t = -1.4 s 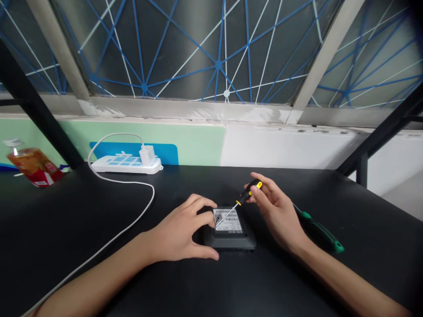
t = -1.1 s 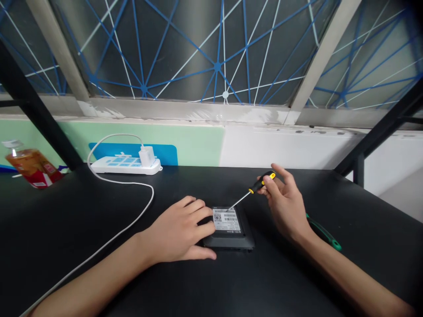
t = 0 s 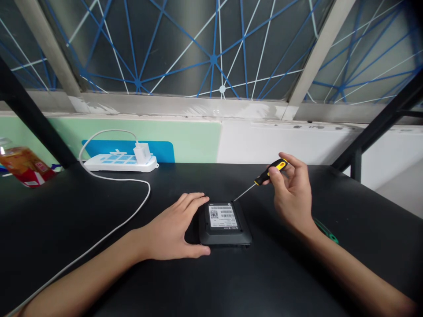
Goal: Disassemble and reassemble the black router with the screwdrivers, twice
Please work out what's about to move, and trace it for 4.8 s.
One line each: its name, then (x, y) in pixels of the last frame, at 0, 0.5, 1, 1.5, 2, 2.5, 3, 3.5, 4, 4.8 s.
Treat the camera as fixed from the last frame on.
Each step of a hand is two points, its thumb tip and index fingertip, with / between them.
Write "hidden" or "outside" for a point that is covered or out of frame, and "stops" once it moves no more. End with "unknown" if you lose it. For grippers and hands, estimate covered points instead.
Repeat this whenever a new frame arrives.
black router with white label: (225, 224) (224, 224) (224, 224) (224, 225) (224, 225) (224, 225) (224, 224) (224, 224) (220, 223) (215, 218)
yellow and black screwdriver: (262, 179) (259, 179) (261, 181) (262, 182) (261, 181) (261, 181) (260, 182) (261, 180) (262, 185) (255, 190)
right hand: (270, 169)/(278, 154) (278, 169)/(276, 152) (272, 171)/(276, 152) (267, 171)/(275, 153) (268, 170)/(275, 153) (270, 171)/(276, 152) (266, 173)/(275, 154) (272, 174)/(281, 149) (268, 174)/(281, 160) (271, 176)/(267, 160)

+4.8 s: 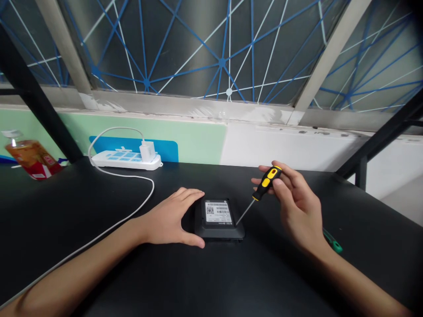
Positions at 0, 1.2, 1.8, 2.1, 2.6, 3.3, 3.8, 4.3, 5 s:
black router with white label: (219, 218) hidden (219, 218) (219, 218) (219, 218) (220, 219) (225, 225) stops
yellow and black screwdriver: (260, 193) (261, 194) (265, 197) (262, 195) (262, 194) (262, 190) (243, 199) (240, 198) (243, 201)
right hand: (277, 179)/(273, 164) (268, 184)/(276, 161) (264, 182)/(272, 165) (274, 180)/(277, 160) (275, 179)/(274, 162) (268, 182)/(282, 165) (251, 192)/(261, 173) (256, 189)/(258, 168) (260, 189)/(258, 170)

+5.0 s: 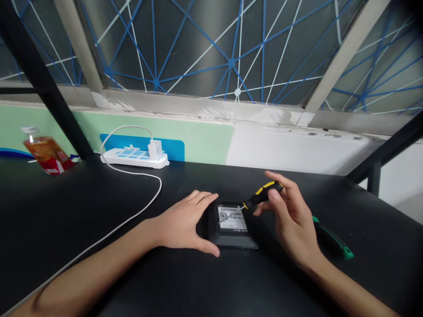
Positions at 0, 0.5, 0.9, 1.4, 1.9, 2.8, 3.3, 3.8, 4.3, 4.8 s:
yellow and black screwdriver: (252, 202) (253, 203) (248, 198) (249, 199) (249, 198) (278, 183) (274, 185) (271, 187) stops
right hand: (270, 191)/(267, 172) (264, 192)/(269, 179) (268, 189)/(269, 170) (269, 191)/(270, 171) (268, 191)/(270, 171) (287, 173)/(300, 161) (281, 177)/(296, 165) (280, 178)/(292, 165) (286, 176)/(292, 165) (288, 175)/(290, 163)

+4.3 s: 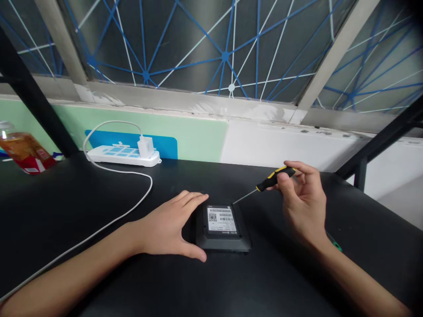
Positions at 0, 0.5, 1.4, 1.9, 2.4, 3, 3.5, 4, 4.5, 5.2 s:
black router with white label: (223, 227) (222, 227) (222, 227) (222, 227) (222, 227) (217, 217) stops
yellow and black screwdriver: (264, 185) (263, 185) (264, 185) (264, 186) (264, 185) (268, 190) (263, 196) stops
left hand: (206, 261)/(210, 197) (205, 261)/(209, 197) (206, 263)/(210, 197) (205, 263)/(210, 197) (206, 262)/(210, 196) (202, 244)/(205, 189) stops
right hand: (279, 173)/(285, 162) (280, 173)/(283, 160) (283, 174)/(282, 161) (280, 174)/(282, 160) (278, 175)/(282, 157) (280, 177)/(287, 161) (276, 183)/(280, 165) (278, 183)/(278, 168) stops

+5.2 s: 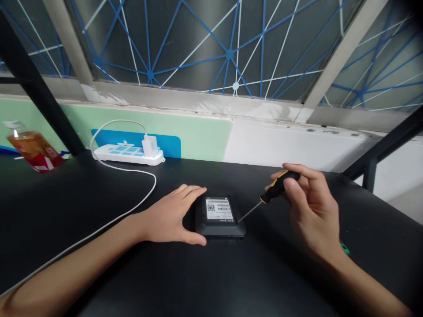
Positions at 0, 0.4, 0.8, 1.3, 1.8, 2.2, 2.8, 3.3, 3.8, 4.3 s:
black router with white label: (220, 217) (220, 216) (220, 216) (220, 217) (228, 226) stops
yellow and black screwdriver: (268, 195) (269, 198) (270, 199) (268, 196) (256, 203) (252, 204) (248, 206) (249, 206) (248, 205) (251, 208)
left hand: (206, 244)/(207, 190) (206, 245)/(209, 190) (206, 244)/(209, 191) (206, 244)/(208, 190) (217, 260)/(217, 195) (220, 265)/(218, 198) stops
right hand: (286, 181)/(284, 168) (285, 180)/(283, 167) (293, 181)/(287, 168) (282, 183)/(287, 159) (272, 194)/(282, 171) (265, 199)/(276, 175) (271, 198)/(272, 179) (271, 201)/(272, 179) (267, 200)/(267, 179) (272, 198)/(272, 182)

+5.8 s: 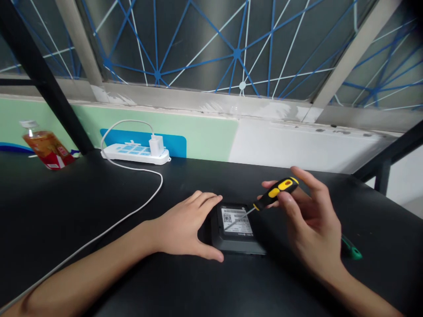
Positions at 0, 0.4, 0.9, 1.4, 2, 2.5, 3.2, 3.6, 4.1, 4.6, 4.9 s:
yellow and black screwdriver: (262, 203) (282, 209) (263, 202) (265, 204) (272, 216) stops
green and black screwdriver: (350, 247) (350, 247) (350, 247) (350, 247) (350, 247) (357, 247) (363, 225) (336, 220) (370, 244) (364, 247) hidden
left hand: (226, 264)/(226, 198) (221, 263)/(223, 197) (221, 262)/(222, 197) (221, 261)/(221, 198) (220, 262)/(221, 196) (221, 259)/(220, 195) (220, 259)/(221, 194) (219, 260)/(223, 195) stops
right hand: (281, 192)/(289, 169) (268, 180)/(265, 173) (253, 197)/(252, 189) (252, 197)/(254, 188) (320, 227)/(325, 207) (335, 247)/(343, 244) (353, 188)/(333, 192) (314, 177)/(309, 172) (328, 182)/(322, 176) (324, 186)/(319, 177) (332, 200)/(339, 183)

